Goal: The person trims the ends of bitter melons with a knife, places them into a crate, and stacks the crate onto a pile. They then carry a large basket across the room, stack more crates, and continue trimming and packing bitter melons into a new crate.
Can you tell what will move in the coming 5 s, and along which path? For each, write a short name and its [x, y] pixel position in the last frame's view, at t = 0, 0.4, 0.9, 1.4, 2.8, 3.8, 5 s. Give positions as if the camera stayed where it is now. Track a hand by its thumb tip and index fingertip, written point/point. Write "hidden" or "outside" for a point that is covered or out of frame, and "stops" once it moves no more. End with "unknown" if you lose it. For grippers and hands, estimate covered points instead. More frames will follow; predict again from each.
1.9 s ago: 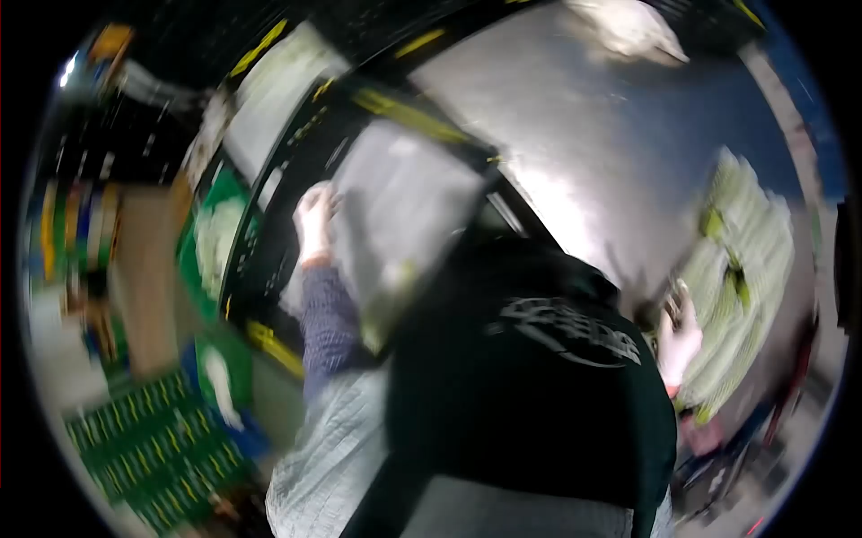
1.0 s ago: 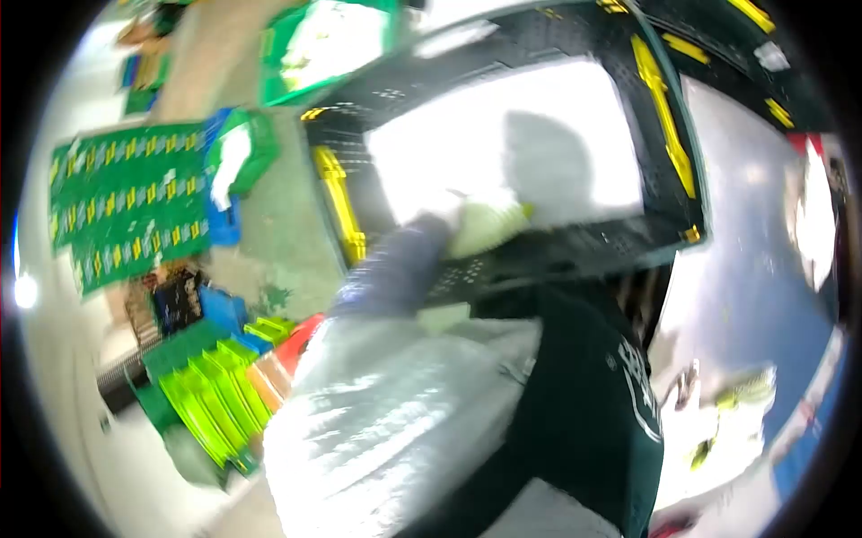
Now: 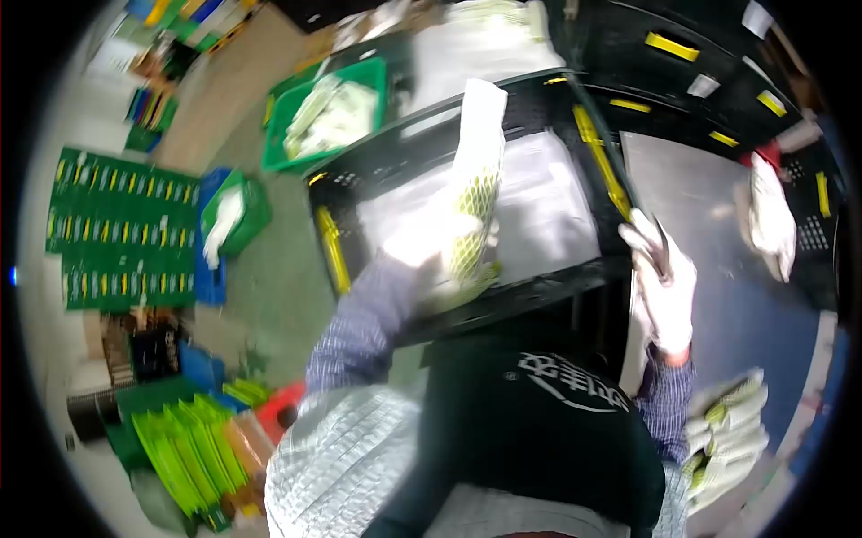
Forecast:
bitter melon in foam net: [474, 188] [612, 233] [636, 274] [688, 322] [665, 307] [584, 221] [736, 328]
curved knife: [659, 249] [654, 229] [686, 231] [711, 245] [547, 380] [727, 232] [710, 327]
left hand: [479, 230]/[492, 180] [575, 276]/[585, 193] [582, 298]/[607, 210] [600, 325]/[627, 252] [582, 279]/[611, 259] [544, 177]/[578, 174] [666, 275]/[674, 273]
right hand: [637, 262]/[641, 221] [630, 217]/[641, 188] [667, 273]/[661, 228] [677, 320]/[702, 231] [591, 350]/[590, 327] [718, 274]/[733, 252] [691, 359]/[712, 293]

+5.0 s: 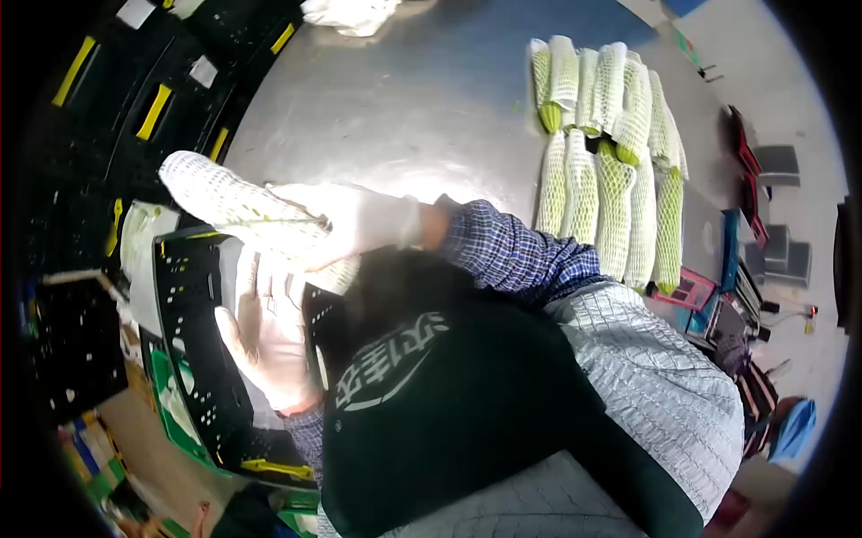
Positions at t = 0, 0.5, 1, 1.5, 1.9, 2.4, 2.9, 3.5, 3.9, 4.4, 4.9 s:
bitter melon in foam net: [256, 218] [614, 156] [588, 159] [563, 150] hidden hidden hidden hidden hidden hidden hidden
bitter melon in foam net: [320, 341] [320, 341] [329, 367] [325, 372] [215, 375] [171, 374] [190, 342] [187, 373] [154, 452] hidden hidden
curved knife: [303, 211] [495, 170] [608, 161] [532, 158] [353, 191] [227, 441] [244, 389] [269, 330] [288, 262] [368, 121] [362, 123]
black folding crate with yellow latches: [242, 356] [242, 356] [242, 356] [242, 356] [242, 356] [242, 356] [242, 356] [242, 356] [242, 356] [230, 379] [266, 353]
left hand: [214, 305]/[255, 246] [201, 344]/[209, 324] [312, 372]/[303, 365] [329, 396]/[313, 377] [234, 399]/[222, 367] [219, 389]/[200, 347] [247, 374]/[221, 344] [199, 396]/[175, 360] [146, 457]/[149, 450] [277, 473]/[283, 479] [273, 463]/[291, 461]
right hand: [315, 265]/[277, 197] [596, 209]/[627, 173] [591, 174]/[612, 147] [521, 159]/[521, 127] [342, 210]/[313, 176] [219, 410]/[153, 392] [234, 381]/[207, 384] [250, 333]/[201, 333] [278, 273]/[234, 260] [364, 136]/[358, 113] [214, 209]/[221, 198]

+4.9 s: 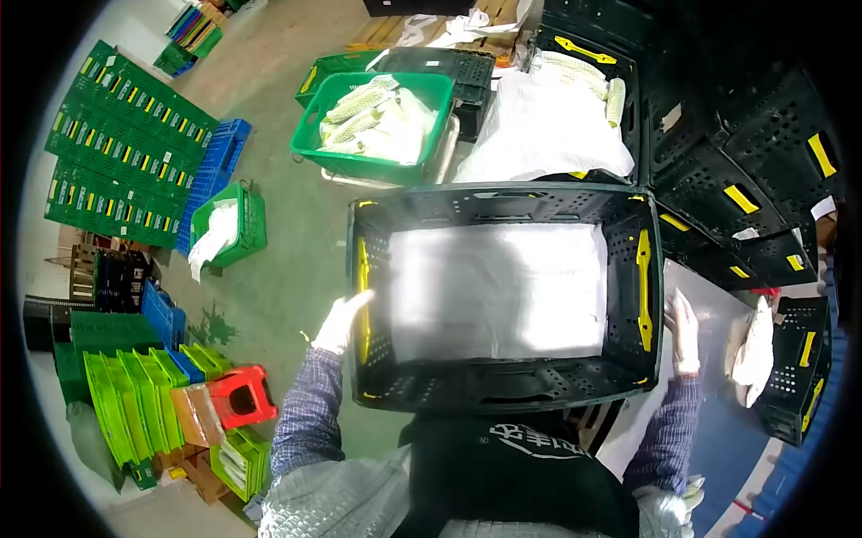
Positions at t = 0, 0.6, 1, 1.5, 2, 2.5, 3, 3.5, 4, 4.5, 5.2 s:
black folding crate with yellow latches: [501, 293] [509, 296] [505, 296] [500, 299] [514, 280] [505, 285] [406, 287] [277, 205] [240, 144] [278, 78] [414, 61]
left hand: [369, 296]/[361, 301] [492, 313]/[466, 312] [483, 413]/[494, 376] [503, 379]/[516, 328] [452, 274]/[409, 258] [409, 294]/[404, 306] [290, 290]/[297, 295] [207, 238]/[216, 242] [181, 176]/[187, 183] [222, 77]/[228, 85] [367, 58]/[374, 57]
right hand: [675, 306]/[672, 296] [575, 288]/[587, 289] [558, 201]/[570, 174] [587, 255]/[576, 244] [616, 281]/[625, 277] [609, 293]/[611, 307] [497, 347]/[509, 356] [317, 175]/[340, 179] [274, 106]/[295, 113] [310, 63]/[326, 76] [465, 37]/[481, 41]

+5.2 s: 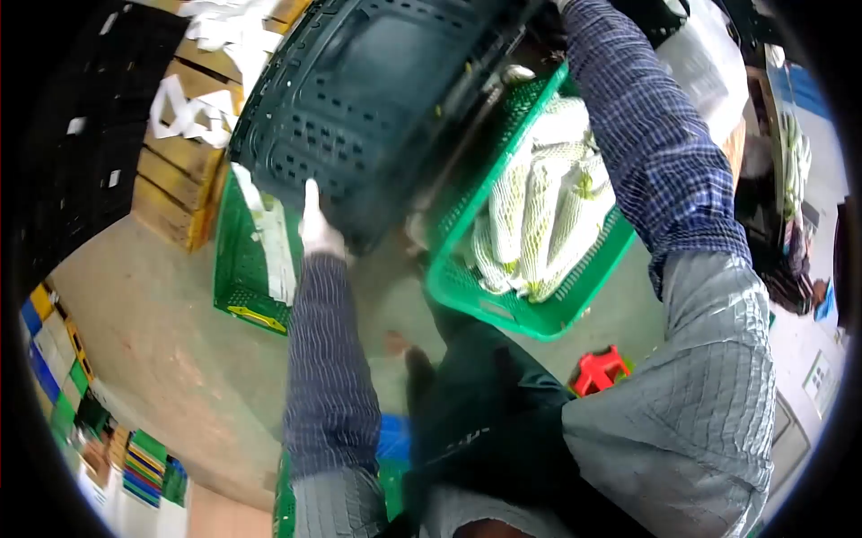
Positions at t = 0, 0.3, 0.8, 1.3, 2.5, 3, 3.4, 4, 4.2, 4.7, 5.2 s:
black folding crate with yellow latches: [377, 94] [397, 88] stops
green basket with metal handles: [539, 208] [539, 208] [539, 208] [539, 208] [563, 192] [525, 185] [531, 203] [531, 203] [531, 203] [536, 221] [578, 264]
bitter melon in foam net: hidden hidden [542, 231] [525, 294] [503, 271] [503, 271] [503, 271] [503, 271] [503, 271] [503, 271] hidden
left hand: [339, 204]/[317, 186] [368, 197]/[366, 206] [536, 230]/[525, 219] [526, 256]/[529, 231] [554, 55]/[530, 50] [575, 31]/[568, 23] [545, 101]/[570, 84] [502, 319]/[507, 300] [419, 322]/[417, 315] [401, 289]/[411, 289] [453, 306]/[455, 289]
right hand: outside [619, 153]/[622, 146] [534, 246]/[562, 229] [539, 304]/[546, 280] [685, 151]/[696, 145] [668, 153]/[662, 145] [655, 208]/[668, 198] [513, 245]/[522, 206] [607, 286]/[620, 272] [546, 327]/[546, 328] [608, 310]/[598, 302]

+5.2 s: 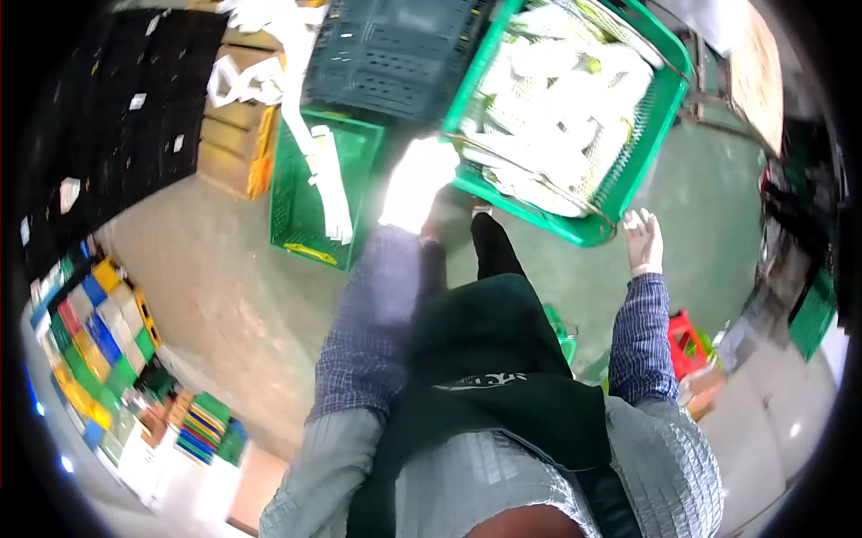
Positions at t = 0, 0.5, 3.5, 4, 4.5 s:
green basket with metal handles: [566, 110] [615, 109] stops
left hand: [448, 173]/[450, 159] [365, 375]/[373, 371] [219, 430]/[220, 427] [223, 427]/[222, 425] [221, 450]/[221, 448]
right hand: [651, 215]/[641, 209] [422, 227]/[423, 227] [190, 375]/[192, 372] [185, 403]/[186, 402] [173, 428]/[174, 427]

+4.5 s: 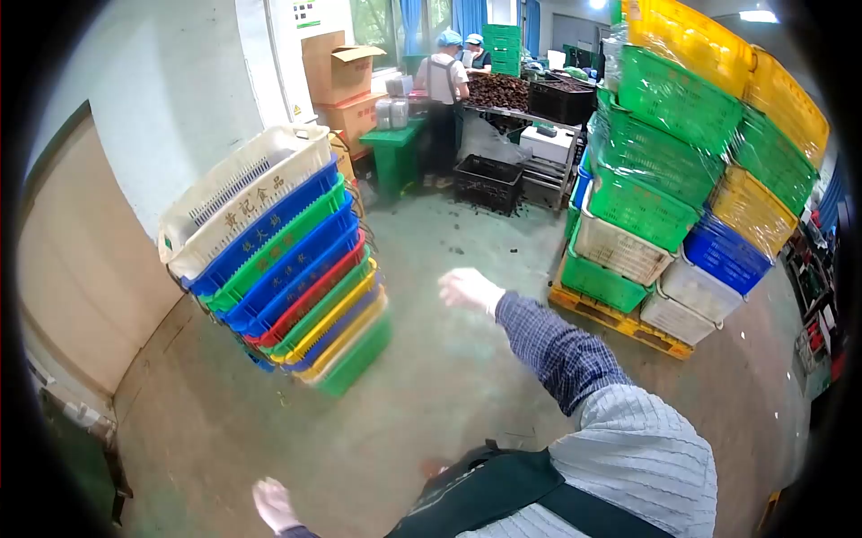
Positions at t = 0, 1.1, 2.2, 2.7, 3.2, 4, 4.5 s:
large cream plastic basket: [246, 195] [262, 181] [215, 223] [289, 501] outside hidden hidden
left hand: [254, 488]/[259, 479] [169, 242]/[174, 246] [111, 260]/[112, 254] outside outside unknown
right hand: [445, 282]/[440, 286] [301, 128]/[300, 135] [306, 119]/[303, 123] [148, 293]/[154, 306] outside unknown

